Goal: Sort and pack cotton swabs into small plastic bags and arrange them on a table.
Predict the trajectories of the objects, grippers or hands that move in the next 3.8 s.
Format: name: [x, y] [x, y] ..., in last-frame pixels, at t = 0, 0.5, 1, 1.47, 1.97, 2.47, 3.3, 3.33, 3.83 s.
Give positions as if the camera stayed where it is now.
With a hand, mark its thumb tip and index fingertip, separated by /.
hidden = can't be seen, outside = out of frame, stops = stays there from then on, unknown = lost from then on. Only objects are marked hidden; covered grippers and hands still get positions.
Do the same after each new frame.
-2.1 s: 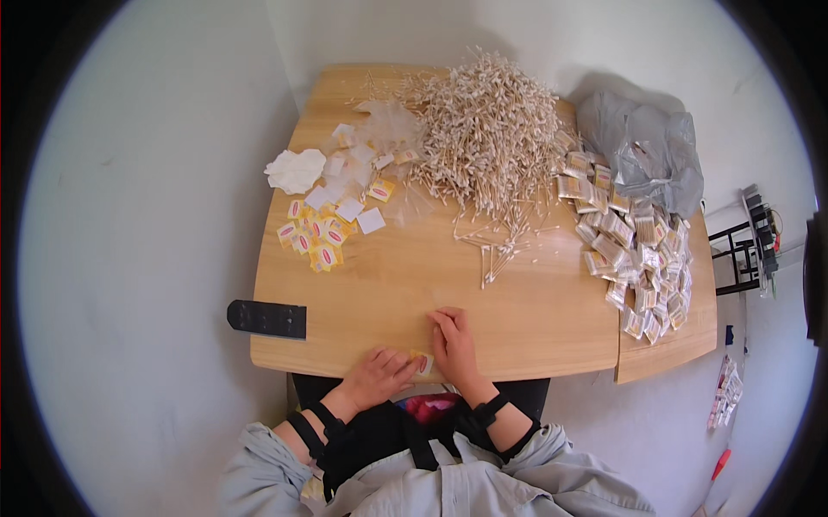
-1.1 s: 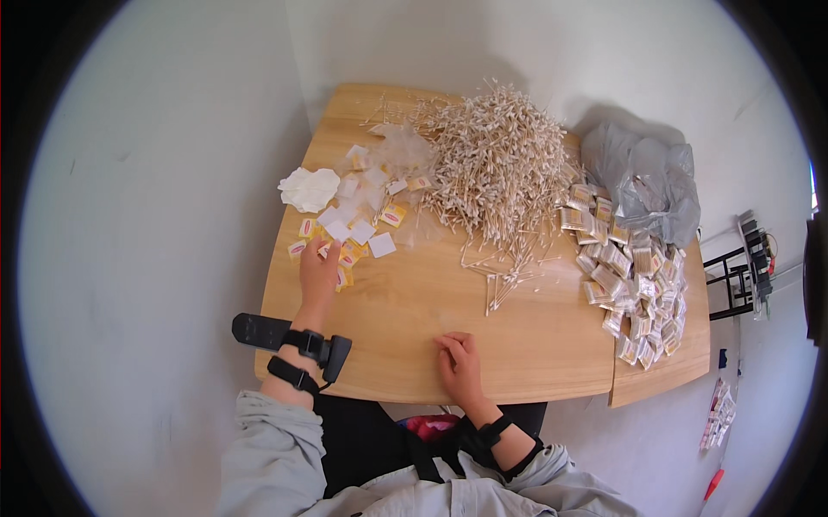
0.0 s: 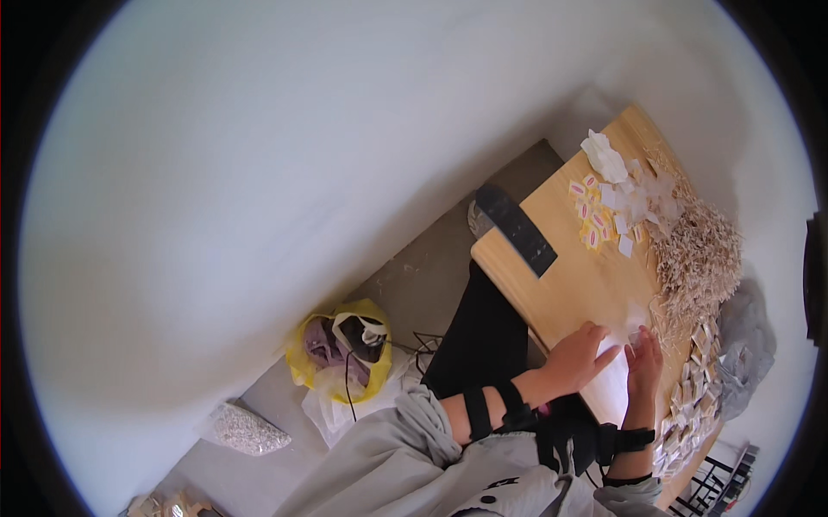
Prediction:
small clear plastic bag: [629, 324] [600, 381] [596, 398] [604, 359] [600, 346] [579, 349] [590, 320] stops
left hand: [611, 352]/[602, 338] [595, 367]/[590, 353] [590, 393]/[596, 387] [578, 363]/[575, 355] [572, 343]/[566, 343] [567, 361]/[562, 361] [582, 299]/[576, 303] [581, 300]/[575, 304] [580, 307]/[576, 314]
right hand: [643, 334]/[643, 324] [609, 389]/[618, 368] [596, 412]/[596, 395] [590, 381]/[588, 376] [605, 352]/[597, 349] [602, 340]/[604, 328] [592, 315]/[586, 313] stops

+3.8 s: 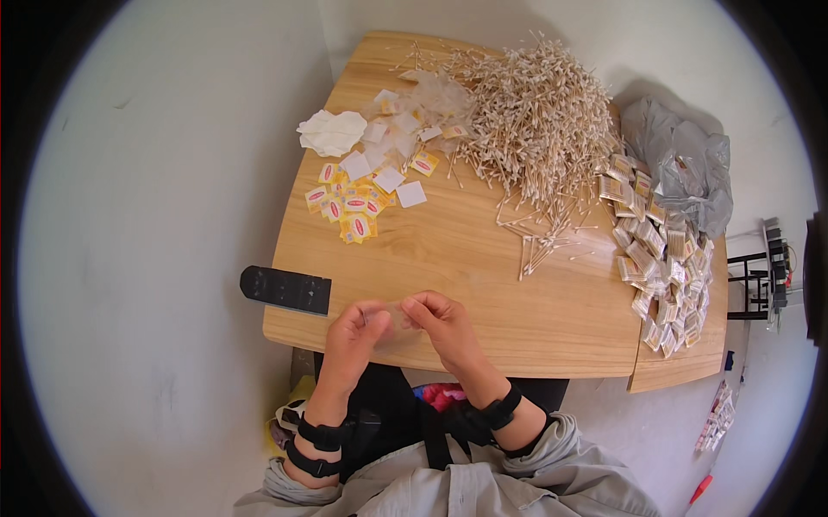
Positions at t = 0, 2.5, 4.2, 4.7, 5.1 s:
small clear plastic bag: [393, 326] [387, 318] [414, 302] [387, 304] [381, 293]
left hand: [381, 312]/[386, 319] [356, 315]/[363, 315] unknown
right hand: [406, 304]/[399, 307] [729, 435]/[726, 419] [441, 325]/[431, 324] [424, 317]/[409, 323] [398, 310]/[396, 312]

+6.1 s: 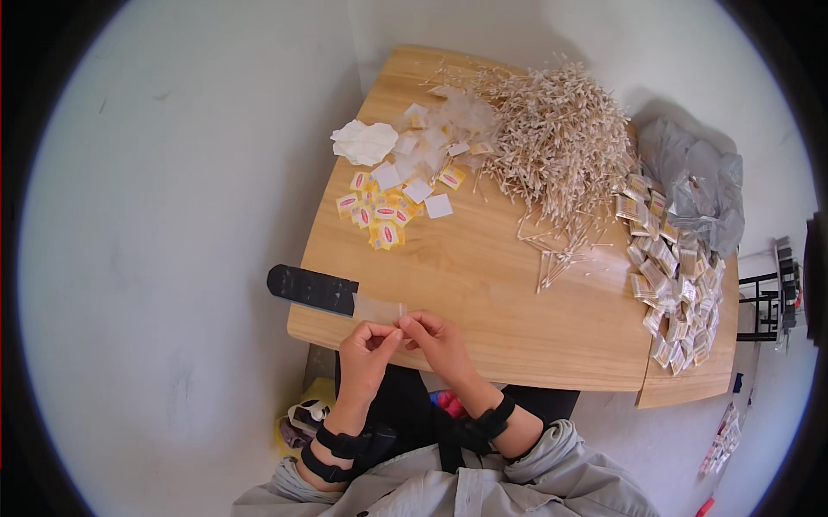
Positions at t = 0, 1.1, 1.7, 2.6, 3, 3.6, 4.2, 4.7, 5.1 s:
small clear plastic bag: [379, 311] [375, 360] [353, 358] [263, 286] [294, 285] [287, 284] stops
small bunch of cotton swabs: [545, 268] [545, 268] [545, 268] [545, 268] [545, 268] [545, 268] [505, 285] [487, 312] [476, 311]
left hand: [397, 331]/[394, 332] [393, 382]/[382, 333] [369, 374]/[353, 333] [273, 303]/[264, 265] [288, 308]/[296, 267] [335, 325]/[328, 291] [478, 313]/[478, 269] [469, 339]/[469, 295] [470, 336]/[464, 289]
right hand: [404, 321]/[396, 323] [389, 358]/[386, 350] [378, 356]/[379, 345] [403, 348]/[402, 342] [400, 350]/[400, 342] [538, 287]/[562, 277] [502, 296]/[506, 289] [478, 282]/[476, 273] [487, 304]/[484, 295]

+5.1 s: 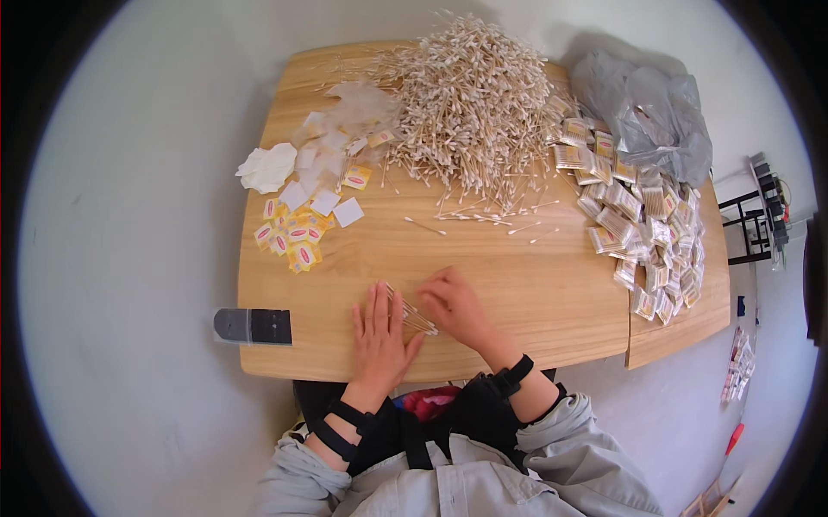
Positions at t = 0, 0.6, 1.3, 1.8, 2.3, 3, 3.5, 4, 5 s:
small bunch of cotton swabs: [413, 311] [409, 308] [409, 308] [409, 308] [409, 308] [409, 308] [409, 308] [409, 315] [375, 299]
left hand: [417, 336]/[396, 291] [374, 370]/[341, 335] [385, 390]/[363, 357] [390, 395]/[376, 368] [389, 395]/[380, 368] [396, 399]/[393, 375] [395, 393]/[393, 377] [410, 329]/[390, 276] [358, 314]/[351, 298]
right hand: [426, 300]/[421, 292] [679, 432]/[703, 372] [673, 462]/[686, 433] [652, 439]/[652, 425] [661, 430]/[659, 426] [654, 404]/[651, 412] [712, 378]/[709, 395] [606, 333]/[595, 323] [391, 297]/[391, 288]

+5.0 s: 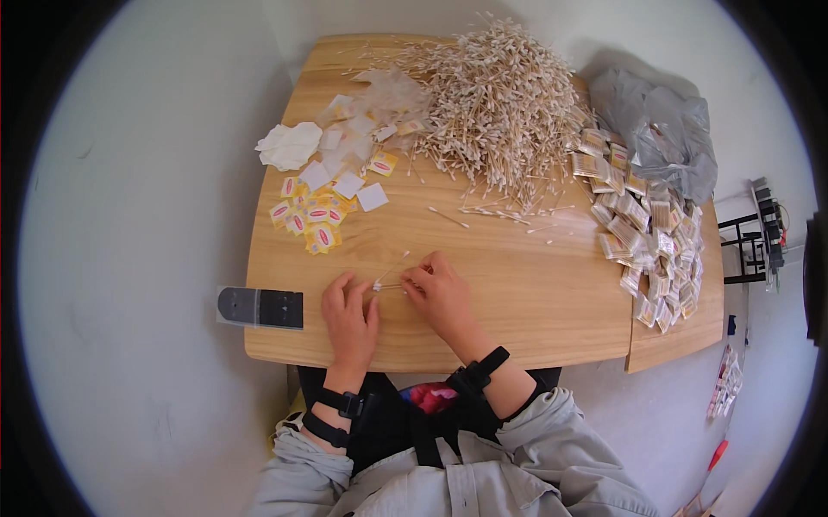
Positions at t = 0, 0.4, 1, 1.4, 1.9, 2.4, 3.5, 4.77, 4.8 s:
small bunch of cotton swabs: [395, 286] [391, 289] [416, 286] [399, 282] [431, 284] [431, 284] [431, 284] [426, 282] [424, 282]
single cotton swab: hidden hidden [448, 267] [403, 261] [549, 293] hidden hidden hidden hidden
left hand: [373, 302]/[367, 284] [376, 297]/[369, 291] [375, 296]/[369, 286] [376, 294]/[371, 289] [365, 299]/[364, 291] [361, 298]/[357, 286] [373, 283]/[370, 270] [401, 266]/[400, 263] [402, 266]/[400, 264]
right hand: [408, 285]/[409, 276] [397, 285]/[397, 283] [442, 264]/[441, 258] [406, 262]/[405, 255] [545, 295]/[544, 288] [610, 467]/[582, 454] [495, 305]/[480, 304] [432, 272]/[435, 265] [432, 271]/[434, 265]

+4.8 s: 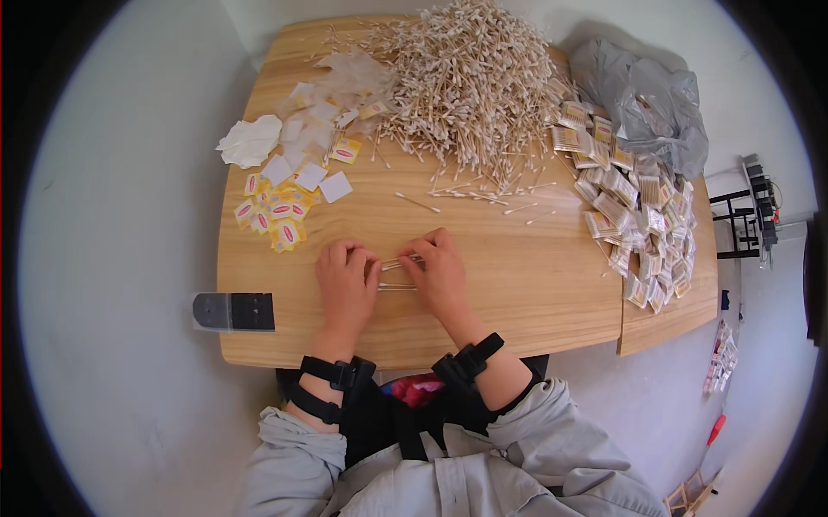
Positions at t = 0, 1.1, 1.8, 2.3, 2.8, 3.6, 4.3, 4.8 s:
single cotton swab: hidden hidden [457, 220] [452, 229] [500, 252] [597, 264] stops
left hand: [370, 258]/[368, 256] [413, 307]/[398, 264] [419, 311]/[407, 268] unknown
right hand: [403, 261]/[405, 255] [476, 245]/[482, 227] [470, 240]/[477, 230] [452, 232]/[458, 228] [498, 254]/[498, 231] [574, 275]/[576, 269] [471, 215]/[475, 202] [465, 213]/[468, 206]

